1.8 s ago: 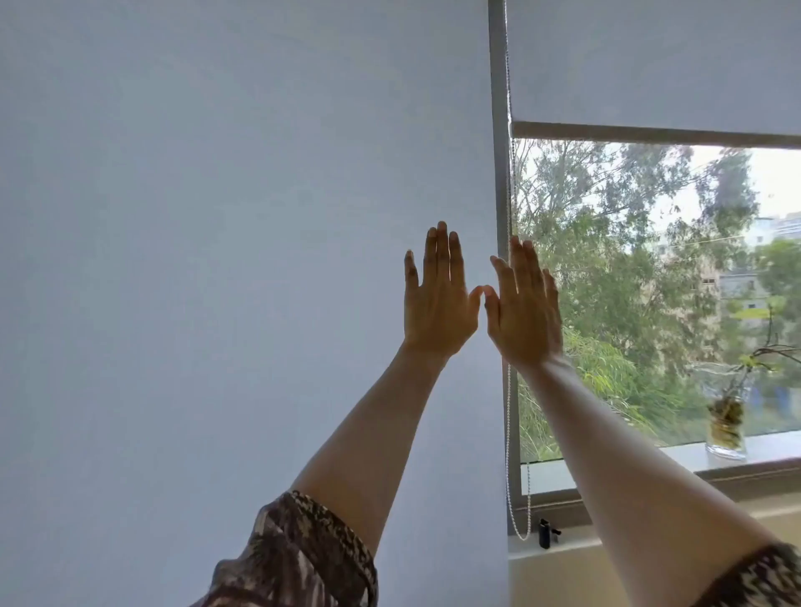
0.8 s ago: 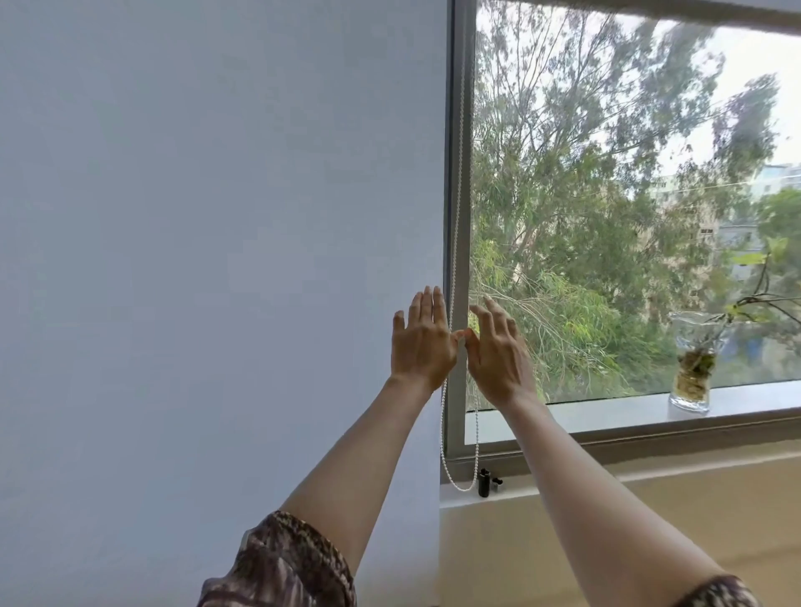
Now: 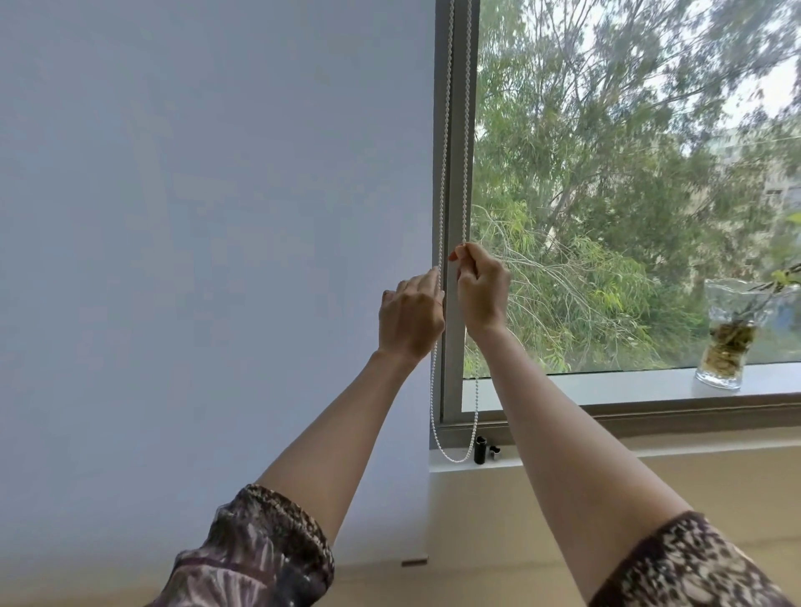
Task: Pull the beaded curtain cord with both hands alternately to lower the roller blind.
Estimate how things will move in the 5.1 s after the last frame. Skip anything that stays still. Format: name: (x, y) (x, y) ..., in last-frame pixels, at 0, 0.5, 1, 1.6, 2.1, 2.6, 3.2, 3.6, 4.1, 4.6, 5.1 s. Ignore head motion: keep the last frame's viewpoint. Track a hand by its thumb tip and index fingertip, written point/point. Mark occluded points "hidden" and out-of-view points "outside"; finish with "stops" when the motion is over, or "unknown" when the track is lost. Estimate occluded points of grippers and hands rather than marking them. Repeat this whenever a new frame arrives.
white beaded cord loop: (466, 238) (386, 257) (307, 252) hidden (324, 294) hidden (243, 307) (145, 364) hidden hidden hidden
pale grey roller blind: (215, 282) (215, 282) (223, 284) (222, 281) (219, 280) (217, 275) (226, 265) (215, 267) (200, 253) (187, 241) (173, 222)
left hand: (437, 289)/(433, 266) (437, 236)/(439, 232) (452, 257)/(465, 272) (468, 326)/(490, 329) (434, 317)/(442, 306) (475, 276)/(474, 276) (456, 277)/(467, 278) (432, 307)/(443, 311) (446, 368)/(457, 375) (423, 371)/(437, 358) (408, 282)/(423, 284)
right hand: (465, 254)/(451, 261) (458, 266)/(440, 269) (453, 253)/(438, 251) (489, 224)/(486, 197) (476, 274)/(468, 276) (471, 343)/(458, 338) (455, 398)/(444, 400) (479, 341)/(464, 338) (451, 187)/(433, 194) (436, 246)/(421, 257) (417, 334)/(400, 339)

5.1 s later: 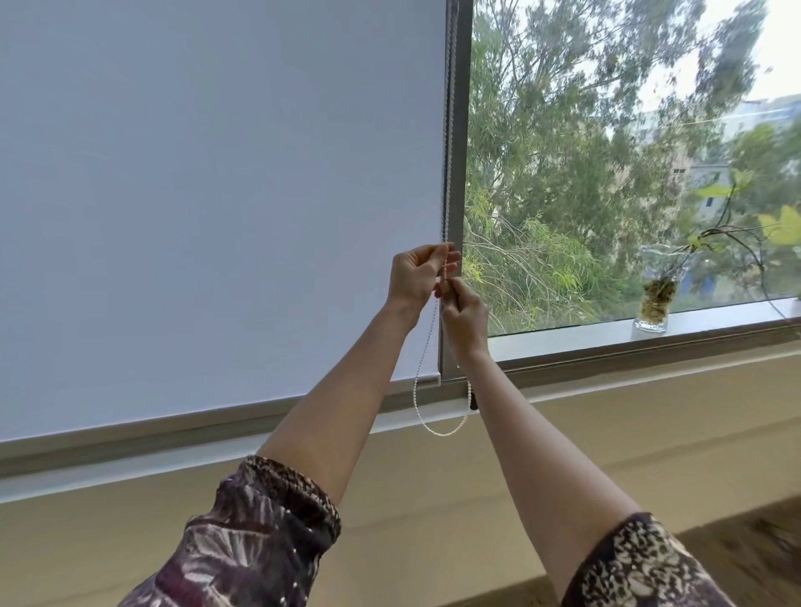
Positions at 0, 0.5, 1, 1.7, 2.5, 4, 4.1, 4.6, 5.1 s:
white beaded cord loop: (446, 244) (432, 208) (441, 209) (490, 220) (522, 206) (539, 219) (542, 195) (538, 216) (514, 180)
pale grey roller blind: (222, 204) (208, 191) (177, 165) (86, 102) (41, 6) outside outside outside outside
left hand: (444, 250)/(452, 252) (441, 216)/(451, 218) (438, 227)/(456, 236) (471, 305)/(506, 312) (475, 343)/(465, 319) (524, 369)/(528, 372) (528, 373)/(533, 377) (494, 221)/(518, 228) (517, 203)/(510, 206)
right hand: (449, 293)/(436, 298) (434, 311)/(420, 319) (442, 339)/(430, 352) (505, 141)/(475, 151) (524, 231)/(506, 234) (557, 147)/(521, 165) (560, 163)/(527, 175) (522, 243)/(495, 253) (508, 351)/(498, 382)

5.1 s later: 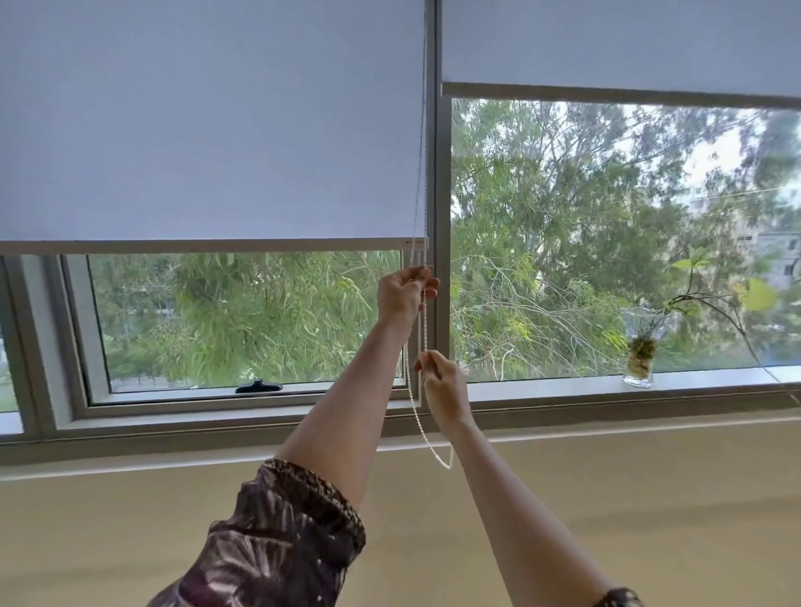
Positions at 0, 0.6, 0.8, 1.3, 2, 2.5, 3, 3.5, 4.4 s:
white beaded cord loop: (423, 263) (432, 279) (441, 267) (438, 263) (434, 265) (436, 282) (447, 283) (445, 278) (439, 251)
pale grey roller blind: (213, 121) (217, 109) (209, 105) (208, 101) (243, 83) (230, 71) (216, 62) (228, 61) outside
left hand: (425, 275)/(427, 276) (432, 328)/(435, 325) (439, 351)/(445, 352) (430, 385)/(432, 387) (435, 284)/(439, 284) (436, 352)/(446, 351) (452, 405)/(465, 417) (454, 409)/(456, 411) (435, 290)/(442, 281)
right hand: (424, 358)/(415, 374) (466, 311)/(448, 316) (450, 262)/(436, 270) (440, 277)/(428, 284) (436, 362)/(426, 372) (456, 352)/(444, 361) (449, 272)/(444, 274) (457, 279)/(444, 281) (439, 378)/(427, 389)

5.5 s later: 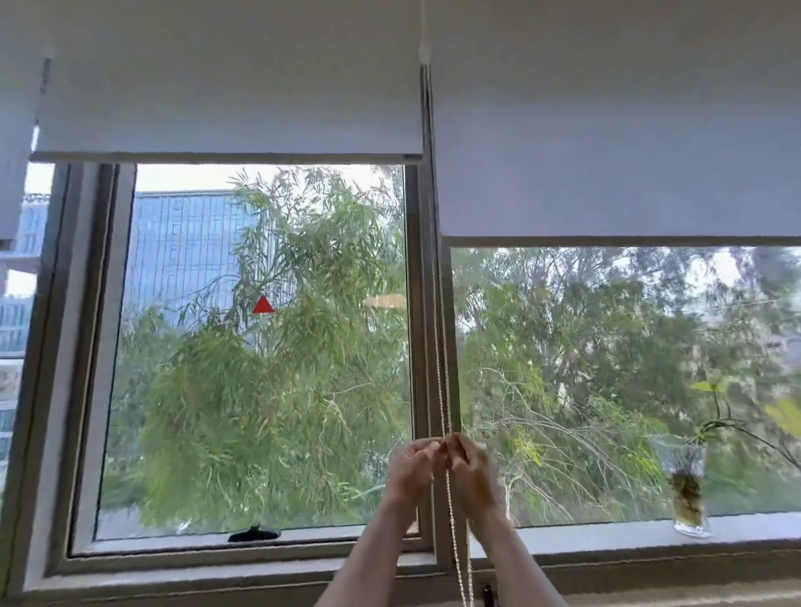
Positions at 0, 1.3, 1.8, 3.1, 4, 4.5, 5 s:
white beaded cord loop: (442, 375) (435, 393) (443, 386) (443, 346) (449, 337) (445, 349) (444, 398)
pale grey roller blind: (232, 83) (256, 121) hidden (240, 36) (232, 0) (254, 40) hidden
left hand: (440, 445)/(450, 450) (438, 467)/(448, 452) (448, 528)/(462, 518) (446, 392)/(453, 377) (436, 388)/(449, 391) (443, 386)/(456, 377) (449, 481)/(457, 479)
right hand: (447, 449)/(433, 457) (463, 451)/(448, 463) (447, 388)/(434, 388) (459, 391)/(442, 392) (455, 386)/(441, 389) (446, 410)/(430, 404) (458, 518)/(439, 513)

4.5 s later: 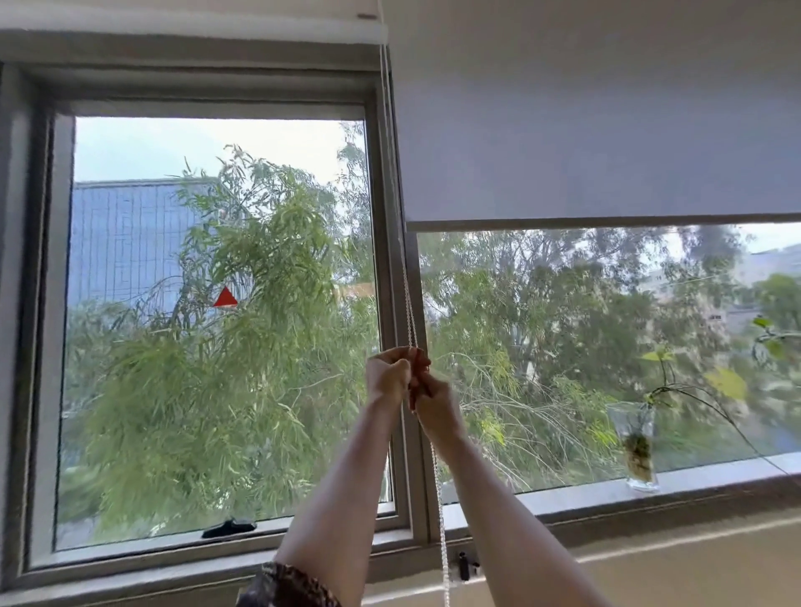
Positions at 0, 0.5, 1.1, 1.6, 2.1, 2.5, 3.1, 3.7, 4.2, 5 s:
white beaded cord loop: (412, 332) (413, 381) (409, 372) (406, 333) (399, 305) (408, 370) (410, 407) (407, 412) (403, 420) (424, 449)
pale grey roller blind: (194, 11) hidden hidden (195, 32) outside hidden hidden hidden hidden hidden
left hand: (411, 368)/(423, 359) (421, 461)/(428, 458) (421, 486)/(431, 487) (405, 405)/(419, 411) (410, 355)/(412, 356) (417, 415)/(417, 416) (408, 475)/(411, 472) (405, 495)/(405, 496) (400, 501)/(405, 504) (420, 548)/(419, 545)
right hand: (415, 391)/(399, 386) (430, 494)/(412, 491) (413, 391)/(407, 397) (410, 390)/(399, 392) (409, 411)/(400, 422) (418, 471)/(409, 477) (412, 523)/(404, 533) (406, 542)/(398, 553) (407, 540)/(395, 539) (443, 550)/(437, 545)

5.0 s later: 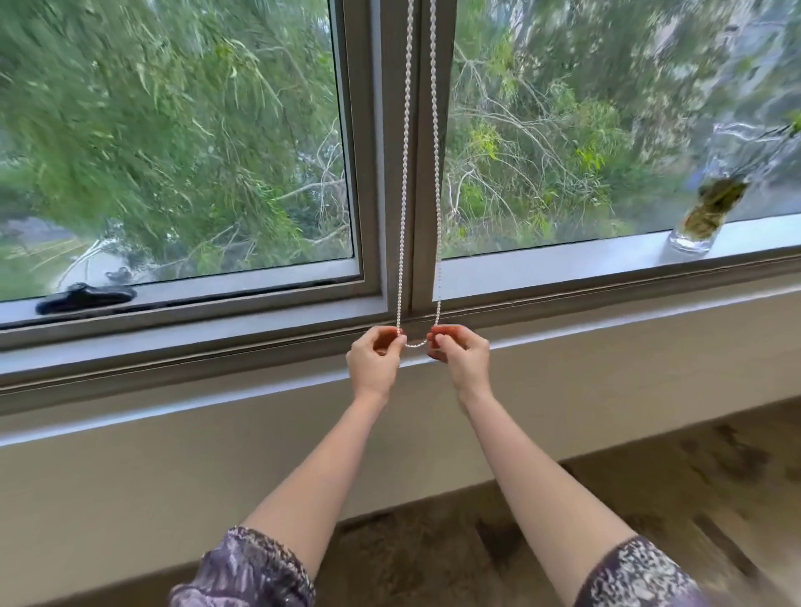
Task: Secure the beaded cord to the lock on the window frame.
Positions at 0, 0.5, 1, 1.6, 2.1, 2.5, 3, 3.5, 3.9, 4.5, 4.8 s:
white beaded cord loop: (419, 188) (421, 201) (409, 205) (420, 203) (424, 212) (419, 213) (414, 213) (443, 211) (491, 198) (492, 207) (489, 205)
small black cord lock insert: (467, 338) (467, 338) (467, 336) (447, 329) (420, 336) (411, 338) (404, 343) (423, 343) (470, 330) (471, 316) (468, 315)
left hand: (403, 338)/(402, 334) (415, 332)/(416, 328) (412, 332)/(412, 327) (413, 334)/(412, 334) (411, 352)/(407, 351) (406, 353)/(401, 352) (401, 360)/(392, 349) (416, 360)/(412, 346) (450, 355)/(435, 337) (459, 341)/(448, 335) (456, 339)/(445, 332)
right hand: (440, 341)/(430, 335) (476, 345)/(463, 334) (480, 347)/(463, 337) (445, 338)/(445, 323) (415, 346)/(416, 331) (407, 348)/(410, 334) (403, 352)/(402, 338) (422, 352)/(423, 341) (465, 338)/(468, 327) (467, 322)/(468, 314) (466, 320)/(466, 312)

